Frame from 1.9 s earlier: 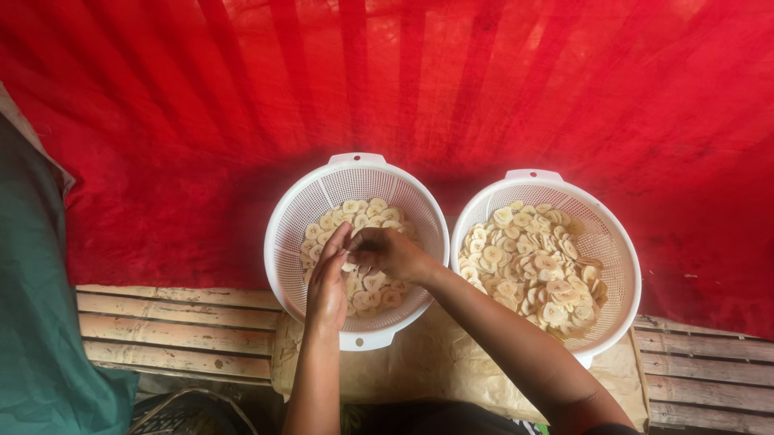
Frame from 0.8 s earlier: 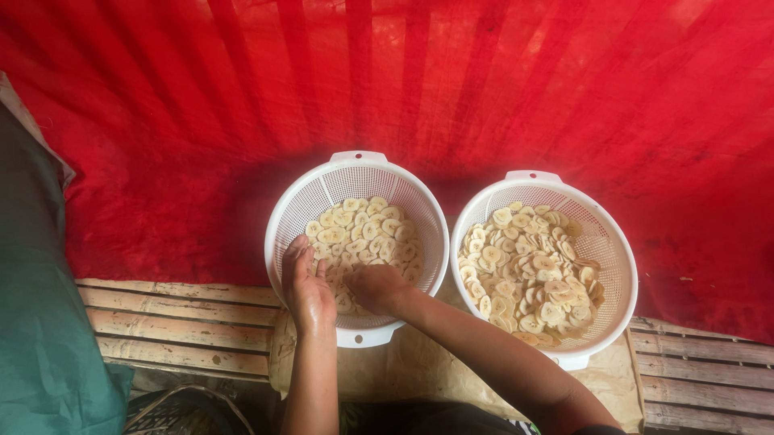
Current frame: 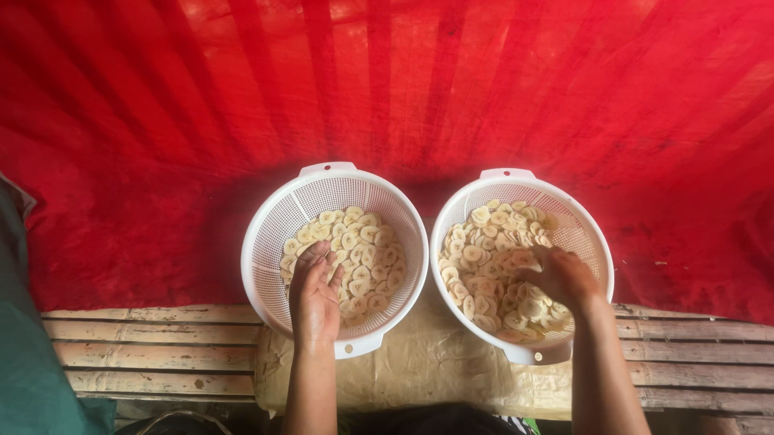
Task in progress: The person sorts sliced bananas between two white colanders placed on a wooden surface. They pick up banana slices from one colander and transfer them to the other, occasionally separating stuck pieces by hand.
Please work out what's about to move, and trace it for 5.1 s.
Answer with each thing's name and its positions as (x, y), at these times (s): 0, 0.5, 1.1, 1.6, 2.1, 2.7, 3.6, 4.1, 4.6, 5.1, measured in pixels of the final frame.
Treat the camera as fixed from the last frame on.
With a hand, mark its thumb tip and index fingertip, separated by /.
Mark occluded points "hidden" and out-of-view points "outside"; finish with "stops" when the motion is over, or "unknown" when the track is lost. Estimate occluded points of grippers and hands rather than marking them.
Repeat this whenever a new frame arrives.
handful of banana slices: hidden hidden hidden (536, 237) (453, 235) (372, 274) (332, 271) (336, 275) (340, 281) (331, 272)
left hand: (321, 262)/(320, 245) (349, 265)/(350, 250) (355, 267)/(359, 255) (356, 267)/(360, 255) (402, 251)/(433, 247) (348, 259)/(370, 242) (333, 275)/(330, 245) (321, 266)/(328, 249) (324, 264)/(341, 247) (329, 271)/(325, 252)
right hand: (515, 271)/(527, 252) (511, 262)/(524, 241) (504, 267)/(516, 242) (527, 247)/(532, 239) (456, 240)/(454, 236) (399, 264)/(381, 244) (382, 236)/(384, 239) (372, 240)/(368, 238) (343, 284)/(338, 264) (377, 260)/(377, 260)

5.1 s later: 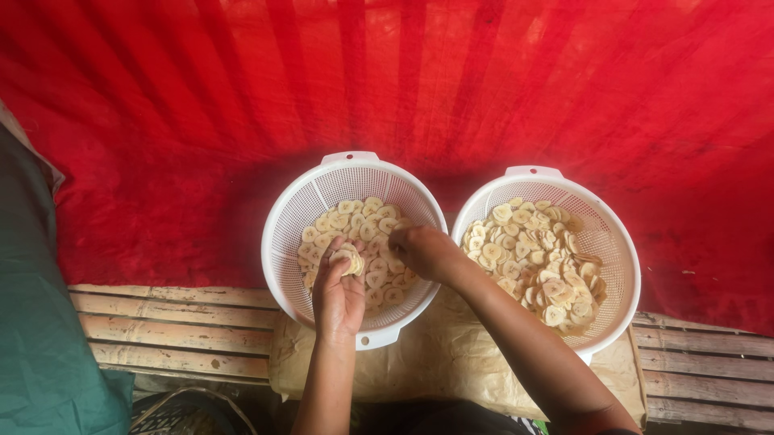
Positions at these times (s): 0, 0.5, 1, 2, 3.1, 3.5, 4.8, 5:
handful of banana slices: (347, 260) (359, 262) (369, 269) (362, 274) (328, 264) (337, 264) (324, 256) (322, 254)
left hand: (346, 259)/(342, 239) (344, 255)/(346, 236) (362, 260)/(362, 239) (359, 255)/(359, 244) (324, 270)/(300, 247) (336, 267)/(317, 244) (323, 254)/(319, 245) (321, 252)/(320, 243)
right hand: (394, 250)/(394, 250) (383, 243)/(379, 239) (371, 259)/(372, 249) (378, 226)/(383, 218) (365, 219)/(364, 213) (360, 227)/(352, 204) (341, 268)/(342, 246) (343, 264)/(343, 253)

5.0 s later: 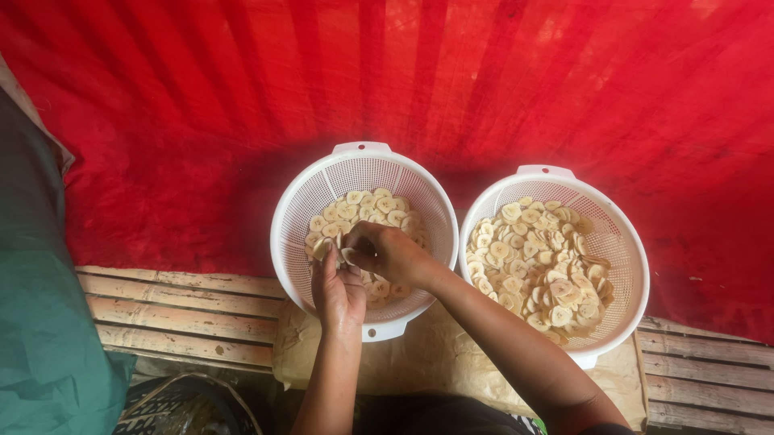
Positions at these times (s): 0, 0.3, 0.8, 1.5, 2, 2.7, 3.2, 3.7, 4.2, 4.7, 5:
handful of banana slices: (329, 249) (327, 251) (317, 246) (319, 243) (310, 246) (306, 246) (315, 241) (304, 240) (299, 247) (307, 251) (300, 249)
left hand: (329, 247)/(328, 238) (323, 248)/(323, 239) (320, 242)/(318, 233) (343, 254)/(323, 229) (321, 247)/(308, 237) (319, 246)/(307, 234) (319, 244)/(307, 241) (305, 242)/(291, 230) (303, 243)/(296, 236) (321, 246)/(316, 237) (293, 246)/(302, 229)
right hand: (351, 260)/(351, 249) (368, 230)/(367, 232) (353, 232)/(362, 224) (355, 252)/(345, 237) (357, 207)/(363, 208) (333, 252)/(332, 241) (330, 255)/(332, 241) (329, 250)/(334, 246) (328, 255)/(329, 253) (327, 238)/(321, 232) (344, 234)/(342, 228)

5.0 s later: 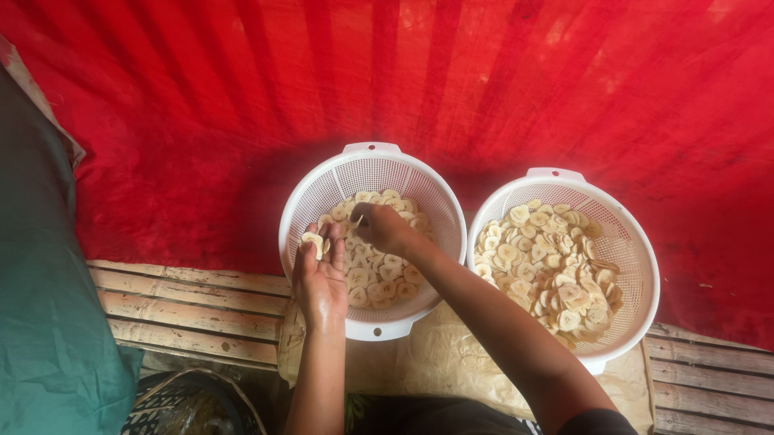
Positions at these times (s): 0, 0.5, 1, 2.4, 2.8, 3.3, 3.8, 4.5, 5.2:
handful of banana slices: (313, 244) (319, 238) (326, 238) (348, 244) (362, 246) (352, 263) (355, 258) (361, 220) (365, 191)
left hand: (306, 241)/(315, 224) (325, 239)/(328, 236) (333, 244)/(333, 226) (346, 238)/(354, 233) (378, 248)/(382, 252) (351, 256)/(353, 226) (361, 238)/(368, 230) (361, 201)/(357, 190) (363, 201)/(364, 185)
right hand: (356, 231)/(354, 224) (349, 217)/(346, 217) (380, 204)/(377, 203) (415, 226)/(410, 224) (369, 242)/(366, 242) (423, 238)/(420, 240) (418, 252)/(417, 247) (419, 255)/(422, 253) (419, 255)/(424, 256)

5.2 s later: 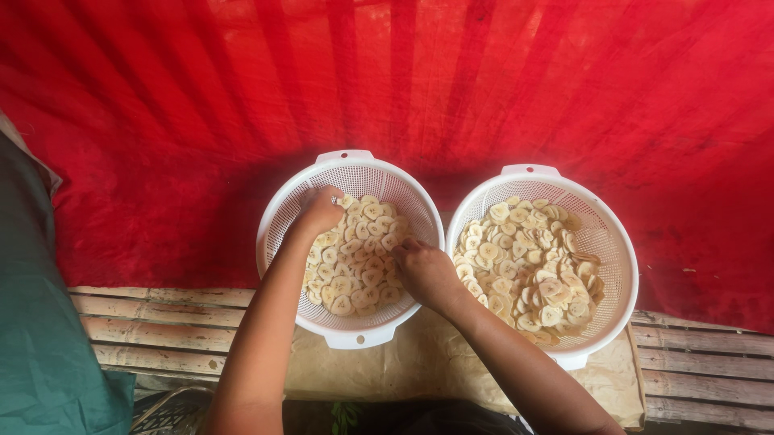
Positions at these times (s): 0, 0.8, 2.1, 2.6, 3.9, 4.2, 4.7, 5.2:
handful of banana slices: hidden hidden hidden hidden (383, 250) (369, 251) (337, 252) (338, 254)
left hand: (339, 210)/(340, 194) (363, 208)/(363, 200) (451, 261)/(455, 248) (451, 263)/(455, 249) (358, 240)/(381, 225) (346, 246)/(366, 227) (335, 247)/(335, 232) (327, 246)/(334, 235)
right hand: (397, 261)/(402, 261) (393, 261)/(390, 256) (487, 246)/(505, 209) (491, 243)/(492, 209) (387, 258)/(381, 234) (389, 247)/(381, 227) (391, 225)/(390, 224) (371, 235)/(372, 229)

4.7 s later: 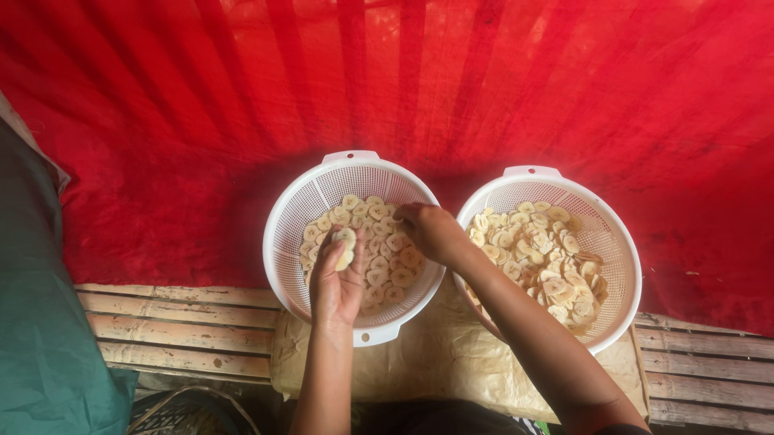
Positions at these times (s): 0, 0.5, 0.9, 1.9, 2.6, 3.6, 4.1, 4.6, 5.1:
handful of banana slices: (343, 248) (345, 250) (359, 251) (351, 255) (349, 256) (351, 259) (347, 259) (328, 262) (338, 263)
left hand: (342, 242)/(341, 228) (334, 242)/(341, 230) (349, 244)/(355, 234) (340, 243)/(347, 232) (342, 249)/(347, 231) (344, 246)/(343, 230) (344, 244)/(340, 234) (316, 247)/(316, 238) (325, 243)/(327, 237)
right hand: (397, 222)/(396, 220) (377, 231)/(377, 225) (374, 231)/(374, 225) (365, 236)/(367, 233) (409, 244)/(412, 239) (365, 239)/(364, 232) (365, 235)/(366, 230) (366, 231)/(364, 225) (345, 235)/(346, 227)

